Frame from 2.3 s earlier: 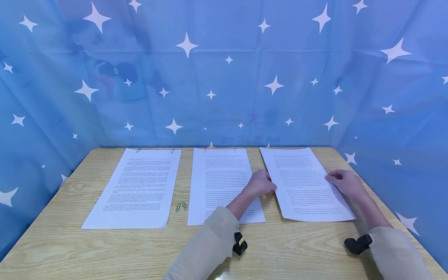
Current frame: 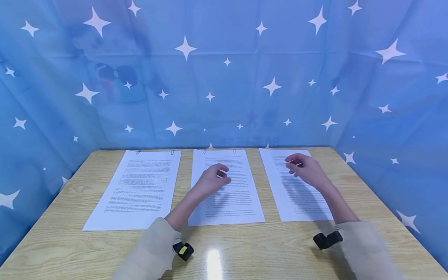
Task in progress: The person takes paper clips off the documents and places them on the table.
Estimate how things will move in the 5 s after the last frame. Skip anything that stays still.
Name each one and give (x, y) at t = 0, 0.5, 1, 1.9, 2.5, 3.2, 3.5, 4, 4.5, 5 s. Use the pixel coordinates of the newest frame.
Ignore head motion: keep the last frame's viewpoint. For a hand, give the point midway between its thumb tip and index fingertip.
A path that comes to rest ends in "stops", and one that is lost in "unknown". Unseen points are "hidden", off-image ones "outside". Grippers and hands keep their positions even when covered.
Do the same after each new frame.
pink paper clip: (204, 152) (204, 152) (204, 152) (204, 152) (207, 154) (206, 140) (207, 136) (209, 132) (209, 134) (212, 135)
pink paper clip: (234, 151) (234, 151) (234, 151) (234, 151) (237, 153) (243, 135) (244, 133) (249, 130) (252, 131) (257, 134)
left hand: (235, 175) (210, 171) (195, 173) (198, 175) (199, 176) (202, 177) (207, 178) (204, 181) stops
right hand: (292, 163) (277, 169) (264, 173) (258, 174) (258, 174) (263, 170) (263, 169) (266, 172) (267, 172) (268, 177)

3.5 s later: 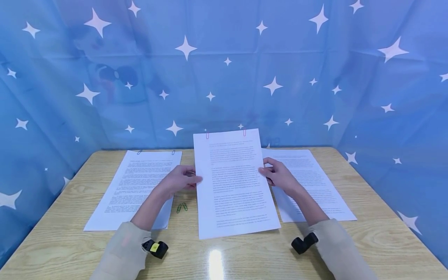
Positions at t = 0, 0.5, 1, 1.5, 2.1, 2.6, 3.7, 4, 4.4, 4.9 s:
pink paper clip: (207, 136) (209, 132) (210, 134) (212, 135) (210, 128) (209, 133) (206, 141) (206, 140) (202, 138) (191, 133)
pink paper clip: (244, 133) (249, 130) (253, 131) (258, 134) (257, 130) (258, 132) stops
left hand: (207, 178) (204, 181) (206, 181) (202, 181) (203, 161) (205, 143) (212, 137) (211, 137) (206, 134) (196, 128)
right hand: (264, 169) (267, 173) (268, 172) (269, 177) (267, 170) stops

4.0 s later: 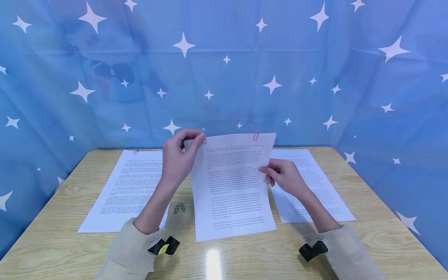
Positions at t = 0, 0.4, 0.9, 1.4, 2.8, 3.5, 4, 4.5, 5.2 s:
pink paper clip: (204, 140) (200, 137) (190, 132) (189, 140) (181, 182) (176, 199) stops
left hand: (209, 136) (205, 133) (195, 127) (194, 135) (186, 179) (182, 196) (181, 199) (179, 196) (184, 171)

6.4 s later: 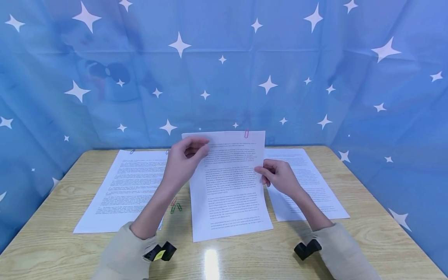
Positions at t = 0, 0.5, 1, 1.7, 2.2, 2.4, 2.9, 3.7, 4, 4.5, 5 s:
pink paper clip: (246, 134) (246, 135) (245, 136) (242, 143) (243, 142) (242, 139) (234, 143) (209, 151) (202, 158) (190, 170) (181, 181)
left hand: (215, 145) (231, 139) (244, 133) (252, 139) (251, 137) (249, 136) (241, 139) (216, 149) (208, 156) (196, 167) (187, 178)

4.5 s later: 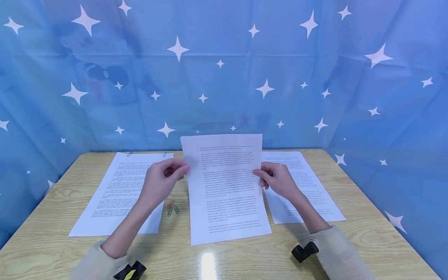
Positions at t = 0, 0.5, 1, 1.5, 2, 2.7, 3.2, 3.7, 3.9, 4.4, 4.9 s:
white printed document: (225, 187) (225, 187) (225, 187) (225, 187) (225, 187) (225, 187) (226, 186) (228, 179) (228, 177) (227, 171) (223, 163)
pink paper clip: (188, 172) (179, 183) (175, 193) (175, 202) stops
left hand: (194, 169) (185, 180) (181, 190) (181, 201) (182, 203) (186, 188) (194, 176) (201, 169) (200, 173) (199, 167) (196, 161)
right hand: (261, 175) (262, 176) (263, 176) (262, 176) (263, 176) (263, 176) (262, 175) (266, 171) (267, 169) (266, 167) (263, 174)

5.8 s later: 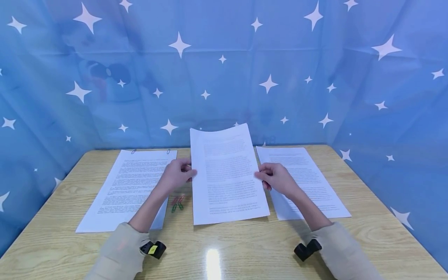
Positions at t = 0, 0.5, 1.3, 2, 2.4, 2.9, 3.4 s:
white printed document: (226, 174) (228, 187) stops
left hand: (202, 171) (203, 178) (201, 180) (200, 178) (199, 178) (188, 177) (169, 179)
right hand: (261, 176) (261, 181) (264, 185) (265, 185) (265, 179) (255, 174) (237, 172)

